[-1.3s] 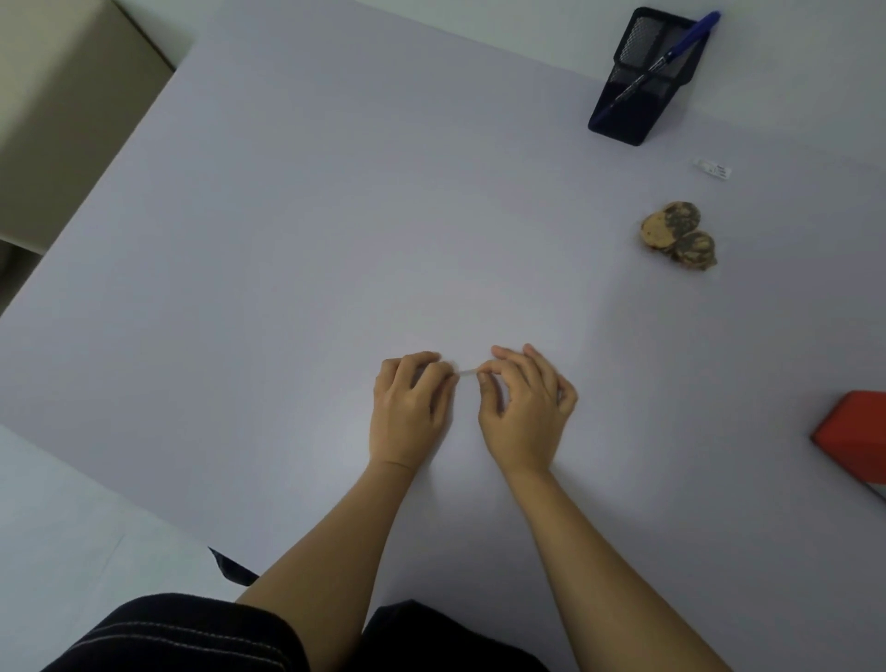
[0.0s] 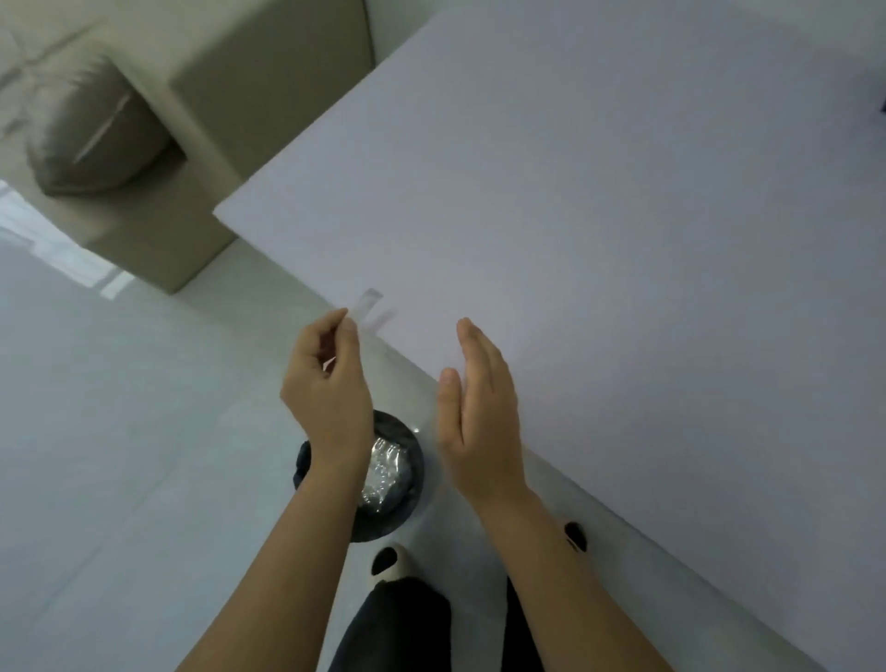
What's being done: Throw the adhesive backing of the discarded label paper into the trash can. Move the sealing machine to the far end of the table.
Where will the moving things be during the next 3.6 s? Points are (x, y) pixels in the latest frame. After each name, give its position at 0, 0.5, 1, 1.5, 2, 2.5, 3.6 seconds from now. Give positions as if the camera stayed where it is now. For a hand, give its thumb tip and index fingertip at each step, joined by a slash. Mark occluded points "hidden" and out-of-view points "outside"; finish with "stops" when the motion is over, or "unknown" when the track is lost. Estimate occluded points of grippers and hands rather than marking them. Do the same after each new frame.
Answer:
small white label backing strip: (364, 303) (338, 441) hidden hidden hidden hidden hidden
left hand: (334, 325)/(340, 315) (322, 444)/(329, 443) (354, 468)/(352, 470) (300, 469)/(311, 471) (574, 439)/(562, 391) outside outside
right hand: (438, 372)/(449, 325) (379, 429)/(386, 407) (416, 443)/(422, 434) (348, 459)/(367, 427) (718, 485)/(768, 441) outside outside

